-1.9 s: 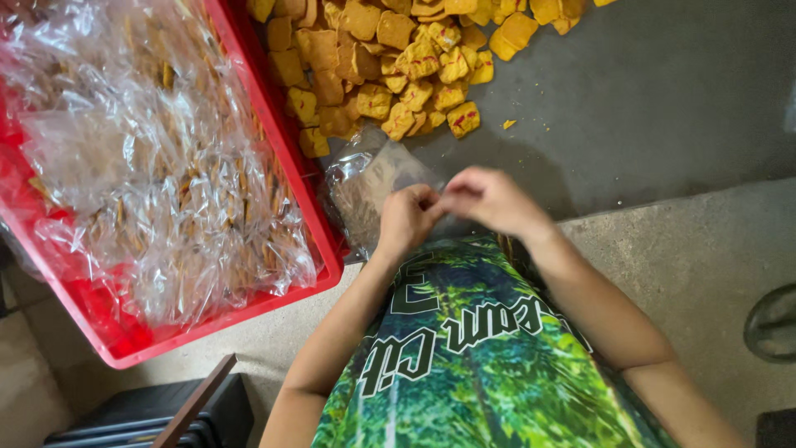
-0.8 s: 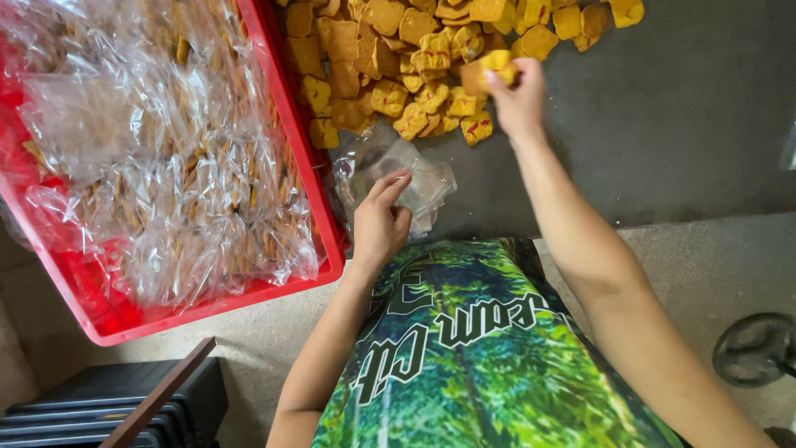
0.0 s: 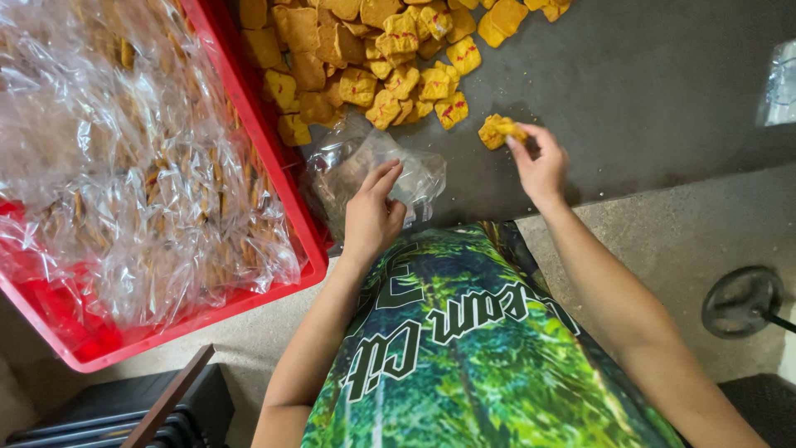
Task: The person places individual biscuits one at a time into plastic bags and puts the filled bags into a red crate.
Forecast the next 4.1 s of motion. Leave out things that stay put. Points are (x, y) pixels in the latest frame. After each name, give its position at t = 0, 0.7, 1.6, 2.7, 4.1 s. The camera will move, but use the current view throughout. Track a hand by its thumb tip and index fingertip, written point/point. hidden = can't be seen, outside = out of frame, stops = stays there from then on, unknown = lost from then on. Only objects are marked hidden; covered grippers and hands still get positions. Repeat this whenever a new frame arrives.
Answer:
clear plastic bag: (404, 174) (399, 165) (407, 179) (401, 164) (121, 52)
stack of yellow biscuits: (501, 131) (496, 133) (432, 72) (408, 163) (135, 44)
left hand: (393, 203)/(400, 166) (390, 196)/(388, 155) (396, 201)/(403, 162) (429, 205)/(441, 160) (91, 76)/(120, 73)
right hand: (510, 140)/(520, 128) (493, 145)/(508, 126) (428, 82)/(442, 60) (432, 158)/(424, 124) (492, 114)/(514, 94)

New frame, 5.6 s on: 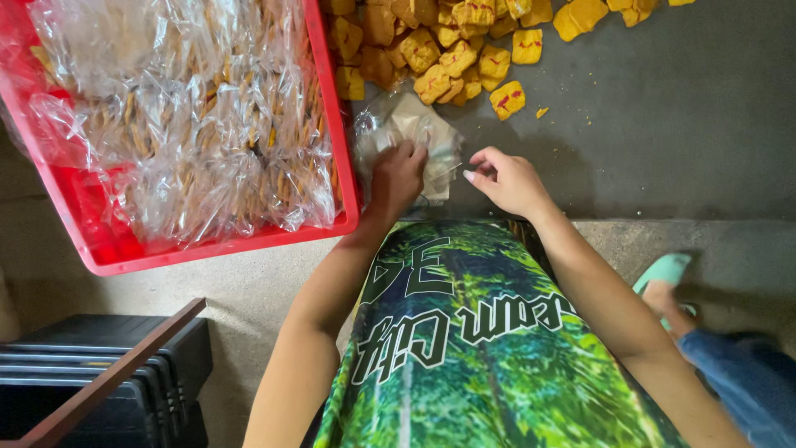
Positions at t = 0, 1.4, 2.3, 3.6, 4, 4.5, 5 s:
clear plastic bag: (404, 134) (441, 157) (424, 160) (421, 153) (421, 151) (425, 151) (424, 145)
stack of yellow biscuits: hidden hidden (499, 19) (464, 21) (522, 20) (607, 97) (548, 122)
left hand: (422, 156)/(422, 151) (468, 187)/(456, 185) (386, 171)/(397, 137) (402, 176)/(412, 141) stops
right hand: (467, 176)/(476, 162) (472, 175)/(469, 167) (481, 23)/(521, 29) (450, 44)/outside (508, 39)/(528, 10) (592, 96)/(616, 92) (541, 138)/(556, 122)

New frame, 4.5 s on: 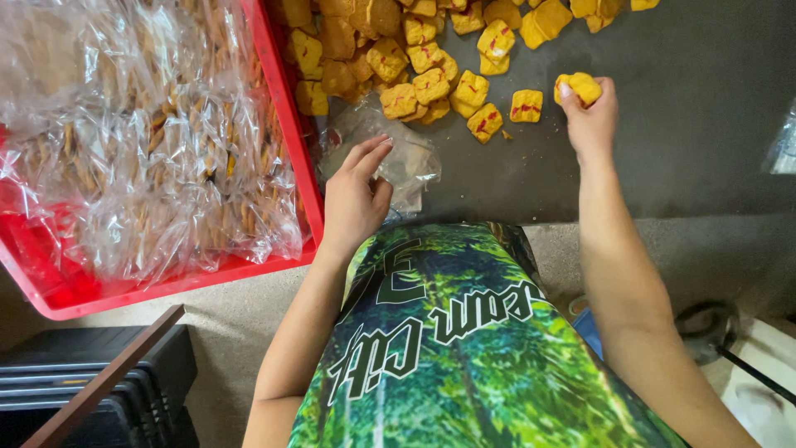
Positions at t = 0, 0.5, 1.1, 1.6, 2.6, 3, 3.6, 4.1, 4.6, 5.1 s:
clear plastic bag: (398, 156) (396, 149) (409, 156) (431, 153) (408, 190) hidden hidden hidden hidden hidden
stack of yellow biscuits: (577, 90) (521, 117) (465, 141) (436, 152) (418, 193) hidden hidden hidden hidden hidden
clear plastic bag: hidden hidden hidden hidden hidden hidden hidden (359, 132) (378, 135) (411, 158)
left hand: (379, 181)/(389, 146) (378, 182)/(386, 148) (419, 176)/(420, 138) (442, 202)/(457, 158) (393, 209)/(390, 186) outside (195, 31)/(153, 9) (386, 152)/(378, 148) (396, 157)/(388, 152) (408, 163)/(404, 134)
right hand: (562, 90)/(585, 84) (515, 133)/(529, 117) (454, 162)/(465, 130) (429, 163)/(452, 106) (478, 177)/(495, 161) (496, 176)/(504, 159) (474, 189)/(476, 158) (456, 190)/(456, 168) (401, 137)/(413, 126) (432, 148)/(432, 143)

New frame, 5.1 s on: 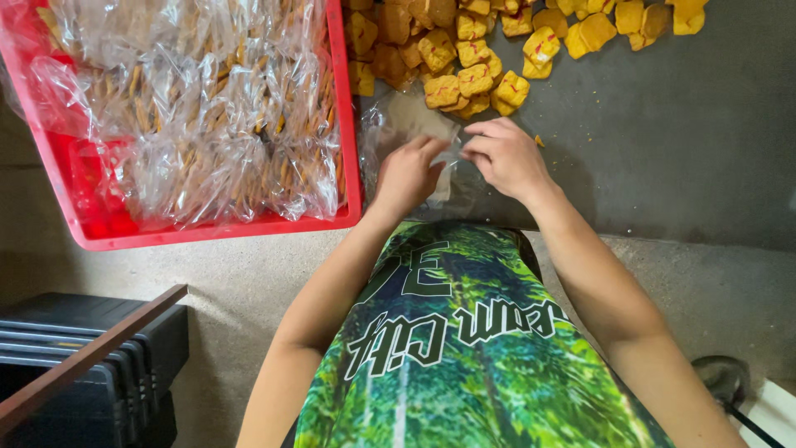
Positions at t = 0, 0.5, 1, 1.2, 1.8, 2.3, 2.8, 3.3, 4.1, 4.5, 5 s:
clear plastic bag: (448, 162) (468, 167) (480, 162) (434, 143) (445, 141) (445, 142) (456, 148) (480, 137) (473, 143) (478, 152) outside
stack of yellow biscuits: (510, 91) (510, 91) (510, 91) (510, 91) (501, 109) (546, 49) (534, 55) (495, 141) (481, 148) (476, 165) outside
left hand: (444, 166)/(445, 138) (468, 183)/(454, 186) (460, 180)/(466, 178) (417, 164)/(431, 133) (414, 158)/(430, 117) (417, 163)/(429, 123) (426, 163)/(444, 125) (461, 159)/(464, 102) (456, 154)/(440, 104) (462, 175)/(456, 130) (240, 12)/(242, 1)
right hand: (469, 155)/(470, 151) (495, 154)/(503, 146) (501, 154)/(520, 160) (492, 142)/(512, 109) (492, 127)/(519, 100) (541, 57)/(567, 41) (520, 57)/(543, 48) (475, 158)/(494, 125) (488, 157)/(504, 155) (515, 139)/(538, 157) (559, 146)/(585, 138)

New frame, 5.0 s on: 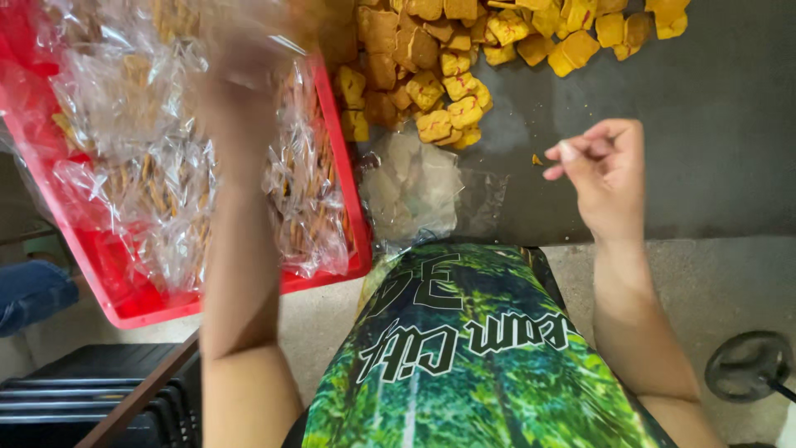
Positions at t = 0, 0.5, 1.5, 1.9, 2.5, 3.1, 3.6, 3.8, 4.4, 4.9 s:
clear plastic bag: (481, 203) (481, 203) (476, 173) (481, 189) (520, 183) (500, 174) (444, 161) (424, 151) stops
stack of yellow biscuits: hidden (464, 103) (464, 103) (464, 103) (464, 103) (464, 103) (464, 103) (457, 96) (551, 132) (557, 122)
left hand: (254, 78)/(254, 68) (146, 36)/(118, 1) (471, 202)/(465, 194) (451, 203)/(448, 192) (461, 184)/(467, 191) (476, 183)/(462, 183) (405, 185)/(423, 153) (379, 180)/(385, 143) (382, 173)/(389, 137) (381, 172)/(388, 137)
right hand: (559, 151)/(582, 141) (512, 197)/(521, 168) (476, 185)/(482, 182) (494, 189)/(492, 193) (543, 166)/(537, 181) (492, 183)/(505, 189) (465, 147)/(486, 114) (448, 109)/(479, 76) (545, 123)/(558, 111) (547, 130)/(556, 119)

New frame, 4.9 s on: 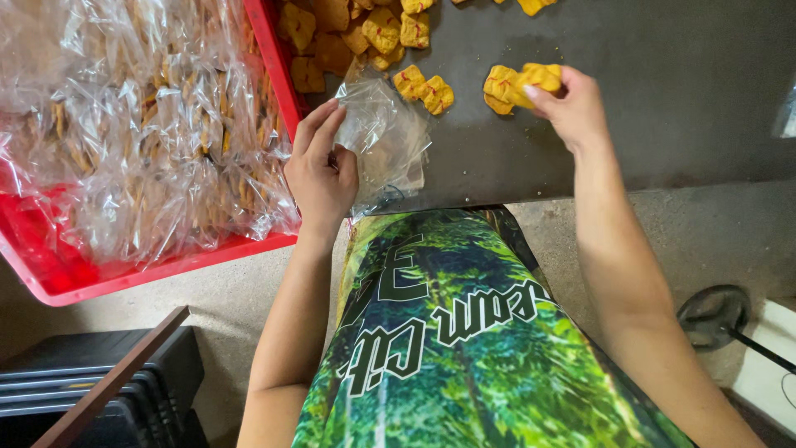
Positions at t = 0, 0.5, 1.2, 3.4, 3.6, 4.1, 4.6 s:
clear plastic bag: (377, 124) (404, 135) (430, 115) hidden hidden hidden hidden
stack of yellow biscuits: (536, 83) (492, 83) (442, 132) hidden hidden hidden hidden
square orange biscuit: (498, 101) (476, 96) (491, 89) stops
clear plastic bag: hidden hidden hidden (333, 126) (333, 126) (349, 125) (361, 133)
left hand: (337, 150)/(341, 109) (398, 158)/(404, 120) (454, 173)/(469, 118) unknown
right hand: (527, 92)/(537, 78) (494, 89)/(499, 75) (462, 128)/(485, 98) (432, 163)/(445, 127) (431, 164)/(444, 130) (423, 168)/(428, 147) (408, 169)/(411, 151)

